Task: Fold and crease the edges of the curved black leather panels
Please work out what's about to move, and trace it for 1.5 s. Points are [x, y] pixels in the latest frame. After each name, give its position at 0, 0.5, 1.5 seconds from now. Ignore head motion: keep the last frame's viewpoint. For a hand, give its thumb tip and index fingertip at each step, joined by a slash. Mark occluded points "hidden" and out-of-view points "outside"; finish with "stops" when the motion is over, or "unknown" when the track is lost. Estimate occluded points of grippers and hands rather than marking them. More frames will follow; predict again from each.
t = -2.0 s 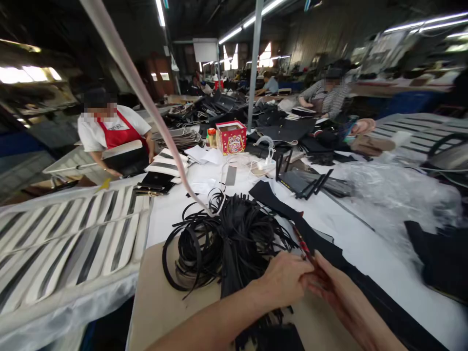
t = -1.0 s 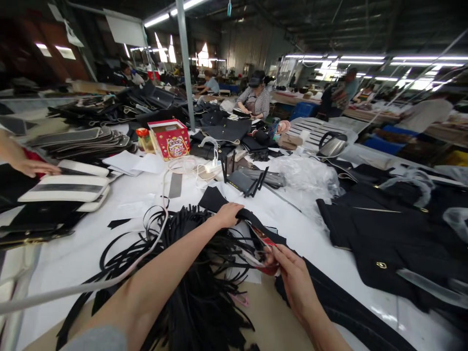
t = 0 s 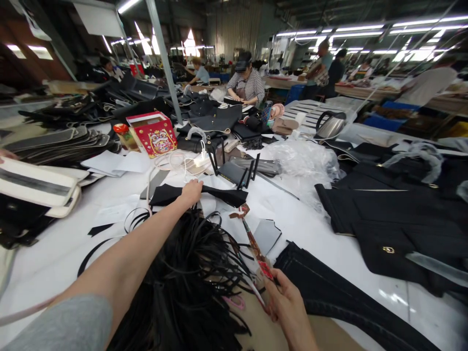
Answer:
red and white patterned fabric strip: [257, 253] [270, 248] [270, 217]
left hand: [208, 192]/[206, 186] [239, 216]/[239, 210] [229, 224]/[230, 220]
right hand: [263, 272]/[259, 276] [278, 263]/[274, 266] [292, 227]/[293, 231]

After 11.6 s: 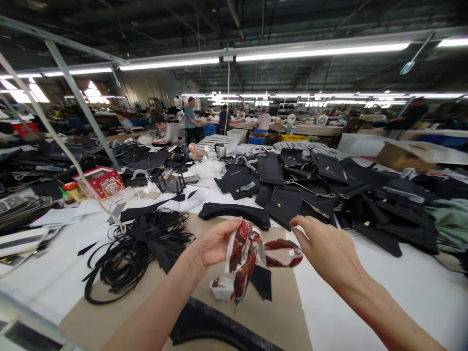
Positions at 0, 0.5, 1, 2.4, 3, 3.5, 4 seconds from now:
red and white patterned fabric strip: [252, 253] [249, 251] [246, 259] [271, 253] [273, 243] [275, 220] [250, 219]
left hand: [241, 221]/[253, 229] [244, 220]/[256, 230] [232, 216]/[243, 228] [274, 250]/[266, 244] [258, 244]/[253, 256] [213, 216]/[209, 223] [253, 162]/[242, 171]
right hand: [301, 230]/[295, 229] [301, 215]/[300, 213] [409, 223]/[430, 232] [284, 215]/[281, 218] [316, 205]/[323, 210] unknown

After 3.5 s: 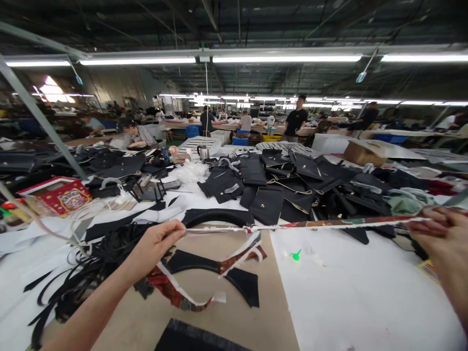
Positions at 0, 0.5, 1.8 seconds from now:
red and white patterned fabric strip: [252, 230] [216, 243] [233, 212]
left hand: [184, 233]/[180, 241] [217, 175]/[207, 184] [151, 194]/[144, 198]

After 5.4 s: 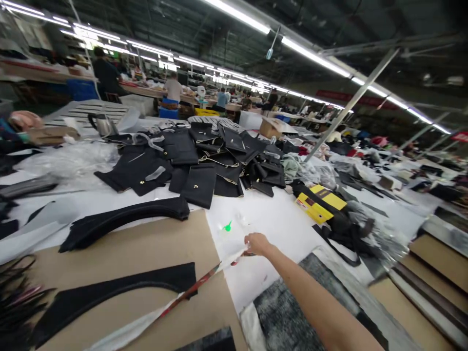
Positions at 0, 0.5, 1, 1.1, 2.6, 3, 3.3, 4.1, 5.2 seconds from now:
red and white patterned fabric strip: [172, 304] [131, 320] [73, 343] outside outside outside outside outside outside
small pink thread snips: hidden hidden hidden hidden hidden hidden [23, 268] outside outside

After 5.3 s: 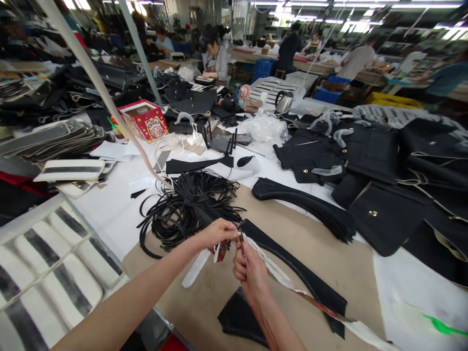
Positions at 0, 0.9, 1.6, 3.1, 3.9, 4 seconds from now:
red and white patterned fabric strip: [282, 278] [285, 275] [285, 275] [289, 289] [272, 260] [274, 262]
small pink thread snips: [243, 248] [248, 248] [250, 253] [258, 237] [284, 246] [291, 254]
left hand: [243, 236]/[238, 244] [246, 237]/[241, 241] [246, 240]/[246, 245] [228, 232]/[240, 239] [230, 275]/[233, 285] [231, 274]/[233, 284]
right hand: [244, 240]/[240, 250] [250, 240]/[245, 251] [252, 244]/[246, 253] [247, 237]/[243, 240] [283, 247]/[282, 250] [290, 261]/[288, 260]

